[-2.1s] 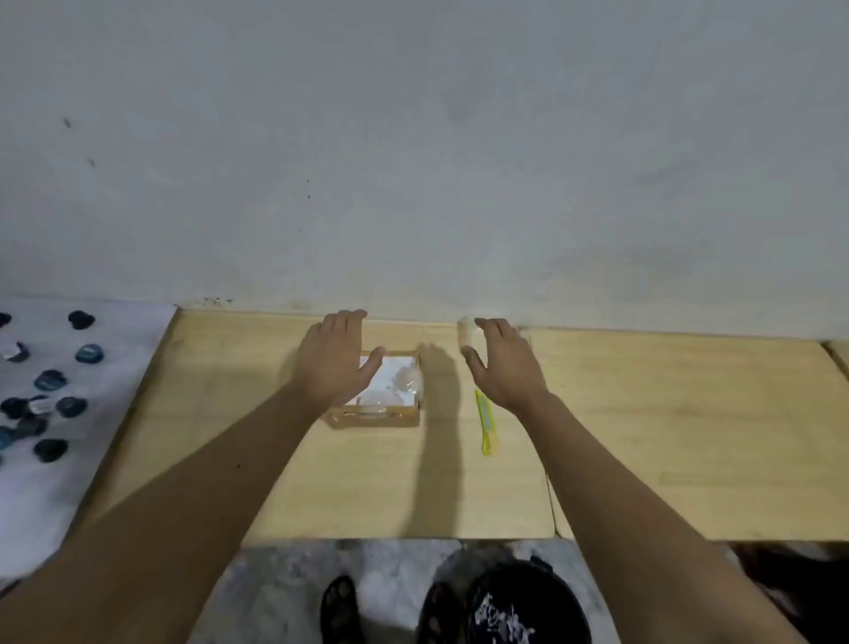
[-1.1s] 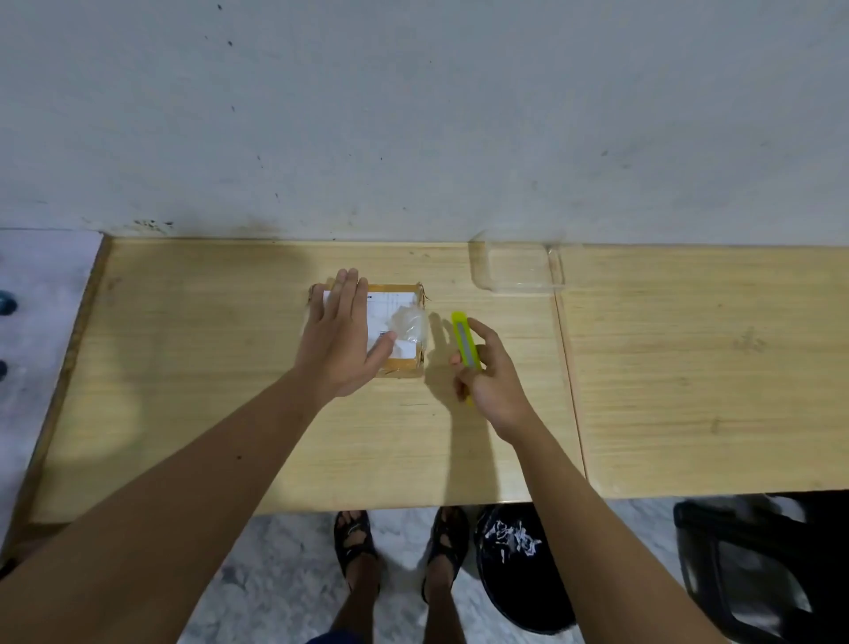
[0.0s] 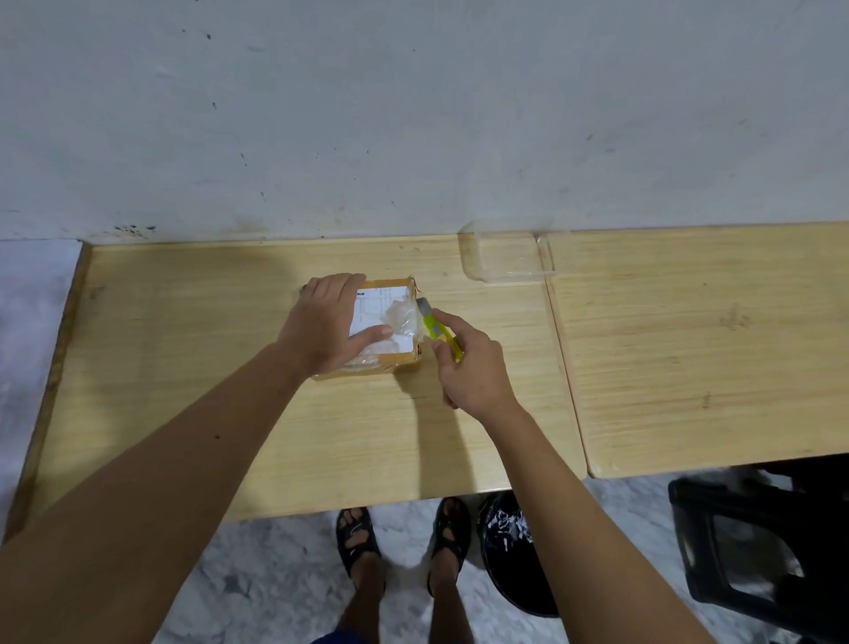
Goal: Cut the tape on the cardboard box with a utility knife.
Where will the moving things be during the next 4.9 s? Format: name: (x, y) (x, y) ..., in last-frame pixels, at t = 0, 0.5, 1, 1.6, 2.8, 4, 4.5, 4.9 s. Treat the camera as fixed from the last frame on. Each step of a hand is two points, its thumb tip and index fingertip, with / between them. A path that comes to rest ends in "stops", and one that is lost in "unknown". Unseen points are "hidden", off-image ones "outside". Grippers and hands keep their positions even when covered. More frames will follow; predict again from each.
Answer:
cardboard box: (370, 324) (366, 324) (380, 318) (424, 346) (428, 353) (430, 339) (421, 347) (420, 346)
yellow-green utility knife: (439, 331) (445, 352) (460, 364) (482, 384) (485, 406) (489, 406) (494, 396) (493, 382)
left hand: (388, 328)/(357, 284) (388, 327)/(358, 282) (405, 317)/(356, 284) (426, 343)/(375, 326) (439, 358)/(430, 286) (439, 351)/(456, 284) (451, 348)/(416, 303) (450, 345)/(416, 300)
right hand: (446, 341)/(431, 309) (455, 362)/(441, 334) (468, 375)/(462, 344) (481, 391)/(483, 358) (482, 419)/(485, 381) (487, 417)/(490, 381) (491, 406)/(497, 373) (490, 389)/(493, 359)

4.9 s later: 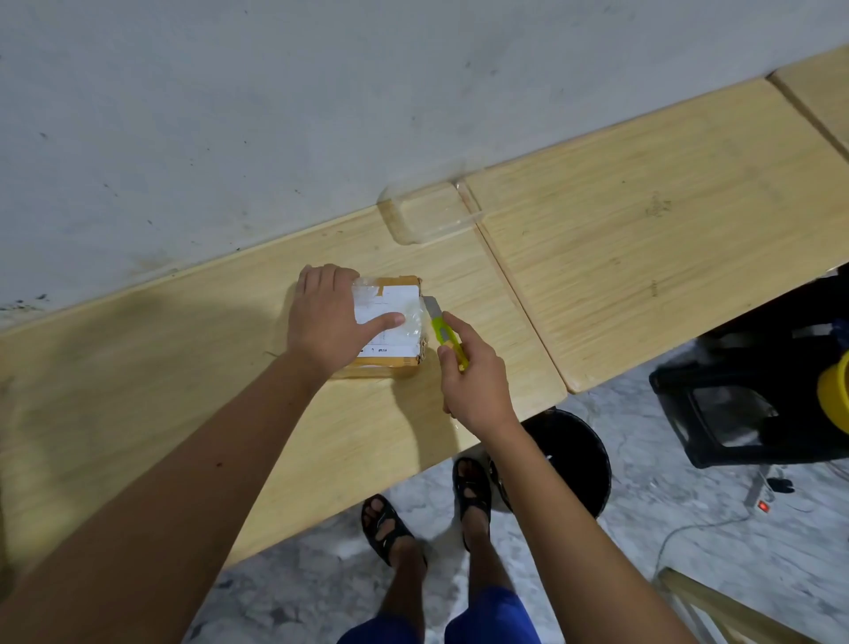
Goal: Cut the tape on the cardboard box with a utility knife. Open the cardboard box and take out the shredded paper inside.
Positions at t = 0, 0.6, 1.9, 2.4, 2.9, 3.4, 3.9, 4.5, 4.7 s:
cardboard box: (370, 325) (370, 326) (373, 326) (375, 326) (375, 327) (364, 324) (312, 303) (267, 308) (272, 313)
yellow-green utility knife: (447, 336) (452, 368) (511, 304) (545, 262) (538, 272) stops
left hand: (399, 315)/(352, 282) (399, 314)/(351, 282) (397, 311)/(351, 274) (397, 315)/(353, 281) (400, 314)/(341, 275) (387, 316)/(299, 280) (309, 311)/(239, 283) (295, 347)/(203, 322) (309, 370)/(190, 334)
right hand: (449, 344)/(444, 314) (458, 381)/(447, 345) (503, 306)/(515, 294) (542, 269)/(553, 259) (456, 251)/(461, 241) (377, 288)/(377, 282) (350, 332)/(360, 319) (310, 309)/(306, 248) (330, 314)/(299, 258)

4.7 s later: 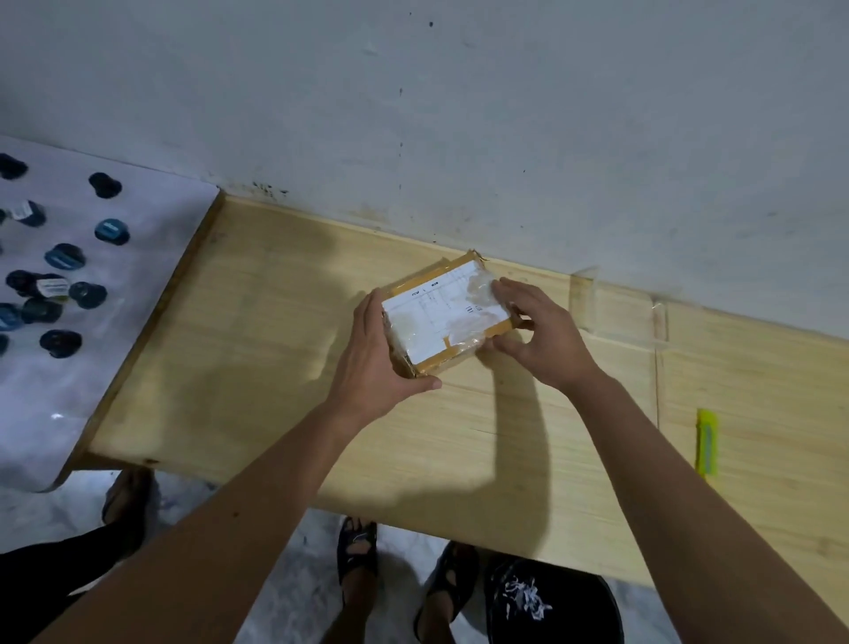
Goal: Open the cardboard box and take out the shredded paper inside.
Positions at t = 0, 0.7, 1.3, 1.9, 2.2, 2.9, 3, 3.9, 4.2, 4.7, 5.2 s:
cardboard box: (446, 316) (450, 317) (458, 333) (458, 329) (456, 328) (456, 325) (455, 327) (463, 311) (464, 310) (466, 302) (466, 302)
bunch of white shredded paper: hidden (450, 330) (450, 330) (450, 330) (439, 345) (430, 346) (429, 349) (462, 324) (528, 325) (614, 389) (598, 404)
left hand: (445, 384)/(375, 290) (430, 389)/(383, 285) (416, 408)/(407, 293) (416, 410)/(410, 292) (417, 412)/(410, 293) (417, 412)/(410, 294) (417, 412)/(410, 294) (429, 398)/(421, 279) (466, 386)/(432, 262) (552, 385)/(527, 281) (541, 384)/(523, 288)
right hand: (489, 348)/(497, 285) (502, 251)/(515, 245) (498, 253)/(511, 254) (463, 338)/(461, 294) (460, 379)/(448, 319) (462, 375)/(446, 321) (461, 375)/(443, 318) (482, 359)/(488, 324) (524, 358)/(540, 324) (577, 413)/(604, 376) (567, 441)/(590, 386)

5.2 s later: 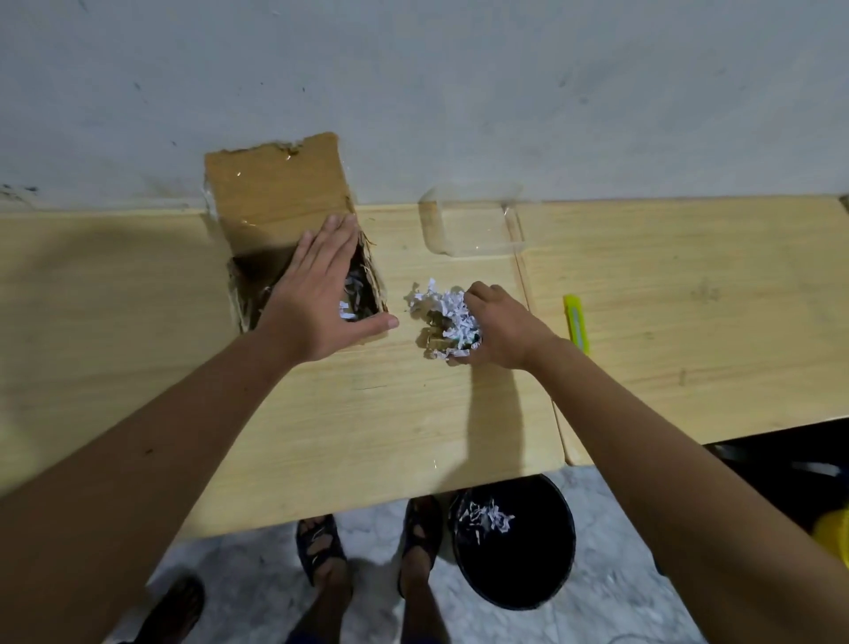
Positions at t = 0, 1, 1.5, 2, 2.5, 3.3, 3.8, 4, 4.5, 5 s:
bunch of white shredded paper: (448, 320) (408, 325) stops
small clump of white shredded paper: (348, 308) (348, 308) (348, 308) (318, 319) (321, 325) (318, 332) (326, 323) (334, 318) (440, 277) (473, 308)
left hand: (397, 319)/(352, 225) (342, 327)/(286, 230) (297, 345)/(198, 230) (293, 344)/(204, 232) (293, 344)/(209, 232) (295, 345)/(209, 234) (296, 349)/(213, 234) (296, 349)/(217, 233) (296, 352)/(219, 232) (293, 336)/(233, 228)
right hand: (452, 367)/(461, 307) (413, 318)/(413, 276) (333, 308)/(323, 257) (299, 320)/(286, 278) (300, 331)/(267, 305) (289, 340)/(269, 340) (276, 336)/(271, 333) (282, 322)/(278, 322) (410, 274)/(405, 273) (451, 315)/(448, 298)

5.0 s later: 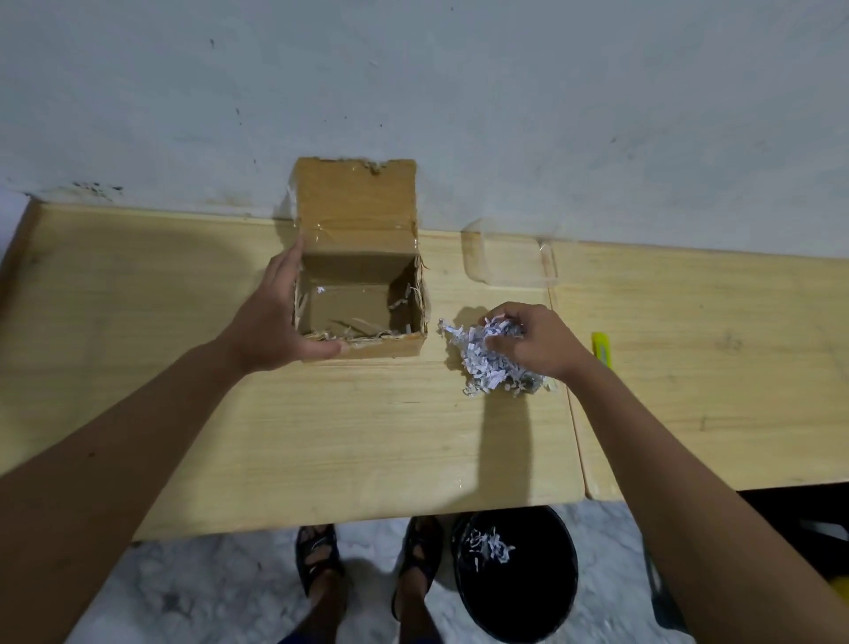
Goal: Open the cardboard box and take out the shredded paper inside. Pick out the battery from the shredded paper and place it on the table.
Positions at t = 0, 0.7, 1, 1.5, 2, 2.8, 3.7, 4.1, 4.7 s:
bunch of white shredded paper: (494, 359) (494, 359) (494, 359) (494, 359) (513, 353) (514, 344) (512, 335) (514, 333) (519, 336)
left hand: (346, 346)/(299, 241) (344, 353)/(301, 241) (350, 356)/(298, 252) (393, 336)/(340, 225) (517, 395)/(512, 283) (504, 359)/(501, 330) (511, 344)/(494, 323) (511, 345)/(489, 316) (507, 349)/(490, 325)
right hand: (489, 341)/(487, 324) (528, 335)/(507, 319) (526, 340)/(506, 323) (512, 331)/(510, 316) (518, 380)/(527, 327) (523, 362)/(524, 336) (541, 360)/(549, 337) (510, 394)/(514, 373) (517, 407)/(520, 379)

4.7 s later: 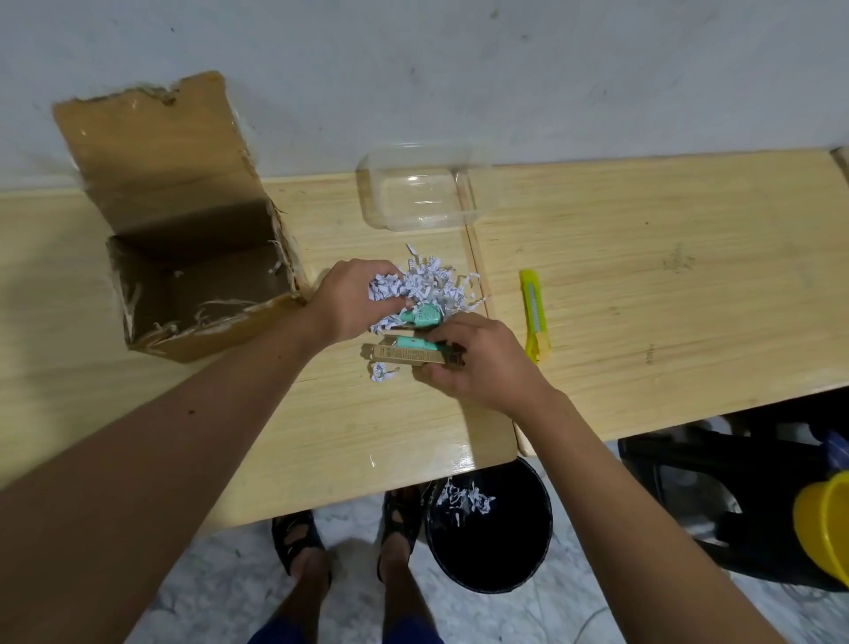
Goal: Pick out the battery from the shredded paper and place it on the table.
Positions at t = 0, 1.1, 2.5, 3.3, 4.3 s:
bunch of white shredded paper: (422, 287) (413, 288) (411, 289) (413, 293) (387, 314)
green battery pack on brown card: (411, 349) (474, 245) (487, 241) stops
green battery pack on brown card: (422, 316) (422, 316) (501, 282) (483, 260) (485, 264)
left hand: (411, 304)/(396, 278) (405, 303)/(387, 275) (403, 310)/(391, 291) (400, 318)/(394, 297) (368, 339)/(370, 283)
right hand: (424, 370)/(428, 336) (486, 274)/(478, 262) (517, 303)/(522, 276) (497, 276)/(501, 252) (390, 347)/(397, 281)

